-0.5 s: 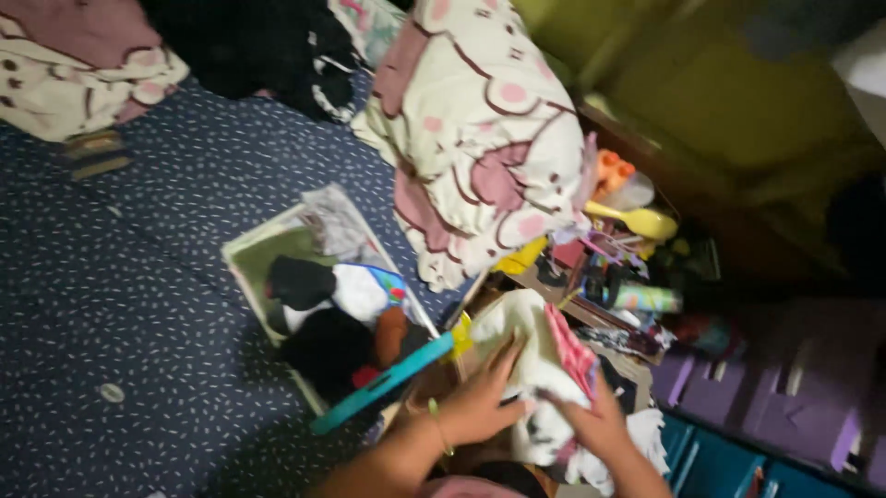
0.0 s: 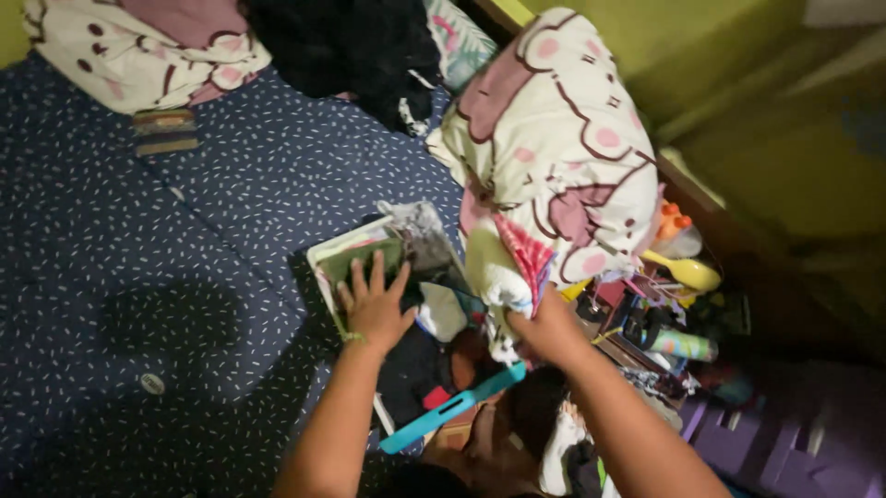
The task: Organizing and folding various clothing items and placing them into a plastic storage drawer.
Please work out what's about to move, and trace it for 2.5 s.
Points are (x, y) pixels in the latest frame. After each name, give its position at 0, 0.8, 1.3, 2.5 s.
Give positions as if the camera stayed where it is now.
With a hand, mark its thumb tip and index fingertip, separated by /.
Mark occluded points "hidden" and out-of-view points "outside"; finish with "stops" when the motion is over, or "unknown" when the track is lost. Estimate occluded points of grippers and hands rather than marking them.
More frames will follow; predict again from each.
folded white and pink plaid clothes: (504, 274) (377, 264) (390, 268) (380, 286)
left hand: (417, 317)/(410, 276) (348, 317)/(341, 317) (364, 263)/(349, 255) (401, 320)/(381, 264)
right hand: (503, 319)/(509, 281) (405, 320)/(383, 297) (411, 331)/(392, 288) (416, 314)/(419, 288)

